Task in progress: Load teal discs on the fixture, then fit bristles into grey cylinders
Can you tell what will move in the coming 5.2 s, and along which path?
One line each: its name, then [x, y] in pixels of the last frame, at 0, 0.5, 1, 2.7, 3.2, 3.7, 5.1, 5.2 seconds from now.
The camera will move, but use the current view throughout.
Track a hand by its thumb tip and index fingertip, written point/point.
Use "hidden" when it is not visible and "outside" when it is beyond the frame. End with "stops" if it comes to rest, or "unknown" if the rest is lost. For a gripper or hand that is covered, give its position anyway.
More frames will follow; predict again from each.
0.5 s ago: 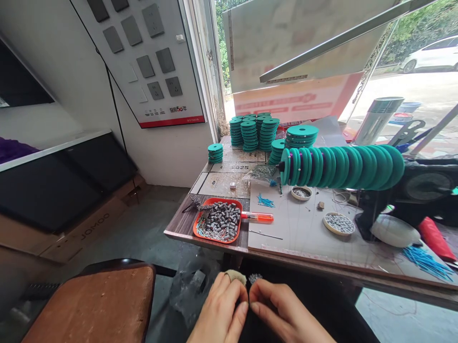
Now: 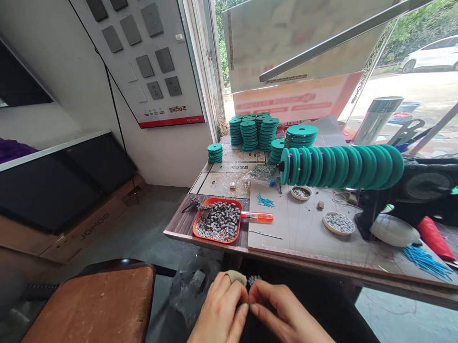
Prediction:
bundle of thin grey pins with blue tips: [253, 280] [253, 283] [252, 283] [250, 281] [254, 279] [261, 272] [227, 281] [229, 275]
right hand: [245, 306]/[255, 316] [246, 306]/[255, 317] [246, 309]/[257, 318] [257, 277]/[257, 283] [259, 280]/[258, 284] [272, 279]/[268, 282] [252, 302]/[254, 305] [254, 292]/[256, 297]

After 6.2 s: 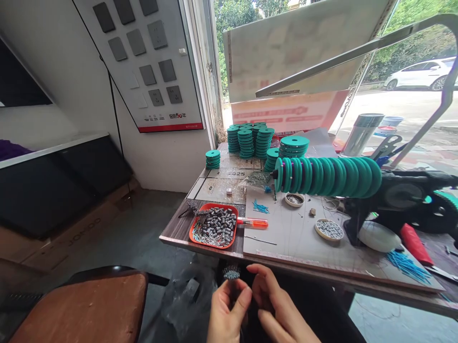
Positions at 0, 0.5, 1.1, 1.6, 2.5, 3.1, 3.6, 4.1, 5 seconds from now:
bundle of thin grey pins with blue tips: [231, 274] [226, 269] [230, 273] [232, 287] [236, 296] [234, 295] [230, 277] stops
left hand: [253, 288]/[248, 295] [235, 278]/[237, 276] [246, 279]/[244, 291] [247, 283]/[247, 290] [245, 293]/[243, 287] [247, 290]/[241, 286] [242, 285]/[240, 299] stops
right hand: [260, 313]/[245, 272] [256, 287]/[259, 297] [265, 294]/[261, 299] [262, 298]/[260, 306] [263, 301]/[260, 309] [264, 301]/[262, 308] [263, 301]/[262, 309] [262, 301]/[261, 308] [262, 302]/[262, 312]

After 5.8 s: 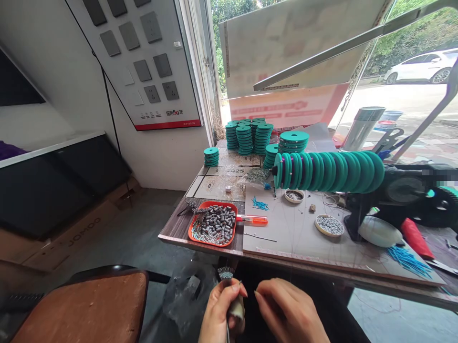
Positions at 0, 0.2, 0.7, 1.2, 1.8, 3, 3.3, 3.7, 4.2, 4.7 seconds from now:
bundle of thin grey pins with blue tips: [226, 275] [226, 275] [227, 277] [230, 278] [233, 281] [232, 281] [233, 281] [232, 280] [234, 282] [235, 283]

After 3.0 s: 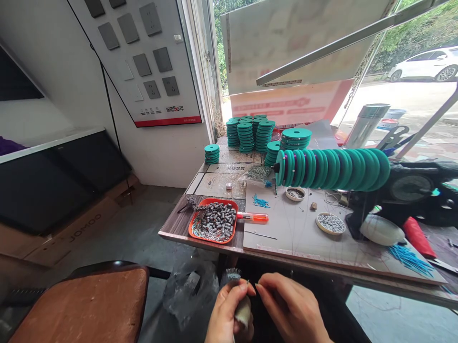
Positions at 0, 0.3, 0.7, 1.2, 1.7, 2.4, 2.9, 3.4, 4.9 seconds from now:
bundle of thin grey pins with blue tips: [233, 277] [233, 277] [232, 277] [234, 279] [235, 279] [238, 286] [241, 293] [239, 288] [192, 286]
left hand: [248, 282]/[246, 291] [248, 281]/[246, 290] [247, 281]/[247, 288] [245, 284]/[241, 284] [247, 284]/[242, 285] [253, 282]/[254, 299] [259, 289]/[258, 296] [253, 287]/[249, 311] [214, 283]/[208, 303]
right hand: [266, 288]/[262, 292] [264, 285]/[261, 292] [264, 290]/[260, 294] [264, 288]/[260, 292] [262, 288]/[259, 293] [261, 286]/[259, 291] [261, 286]/[259, 290] [259, 292]/[254, 287] unknown

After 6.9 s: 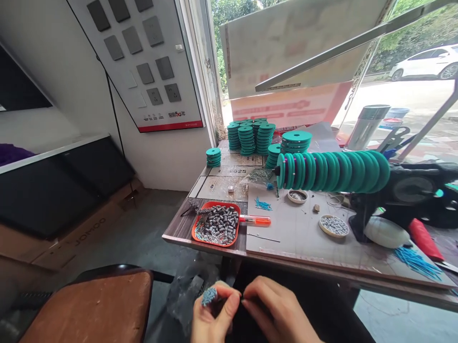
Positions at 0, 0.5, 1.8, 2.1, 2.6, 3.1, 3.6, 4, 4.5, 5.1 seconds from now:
bundle of thin grey pins with blue tips: hidden [223, 290] [228, 301] [232, 300] [202, 286] [210, 281] [227, 287] [231, 287] stops
right hand: [249, 298]/[246, 300] [256, 303]/[251, 309] [261, 296]/[256, 298] [257, 303]/[252, 298] [243, 333]/[254, 327] [262, 310]/[256, 312] [263, 295]/[255, 299] [262, 293]/[255, 298] [263, 293]/[256, 297] [261, 296]/[255, 301]

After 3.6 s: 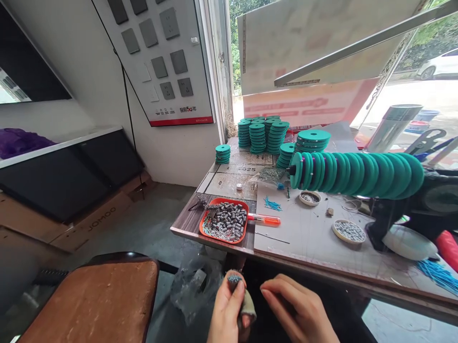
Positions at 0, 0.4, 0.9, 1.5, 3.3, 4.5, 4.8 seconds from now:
bundle of thin grey pins with blue tips: [234, 281] [238, 282] [236, 284] [238, 284] [201, 260] [237, 283] [240, 285]
left hand: [247, 278]/[243, 280] [253, 283]/[250, 290] [247, 280]/[248, 292] [250, 284]/[248, 295] [209, 259]/[206, 261] [248, 280]/[247, 297] [252, 284]/[248, 299]
right hand: [272, 292]/[263, 295] [271, 290]/[263, 294] [272, 290]/[264, 294] [270, 294]/[262, 298] [269, 316]/[277, 324] [272, 293]/[267, 302] [271, 296]/[267, 305]

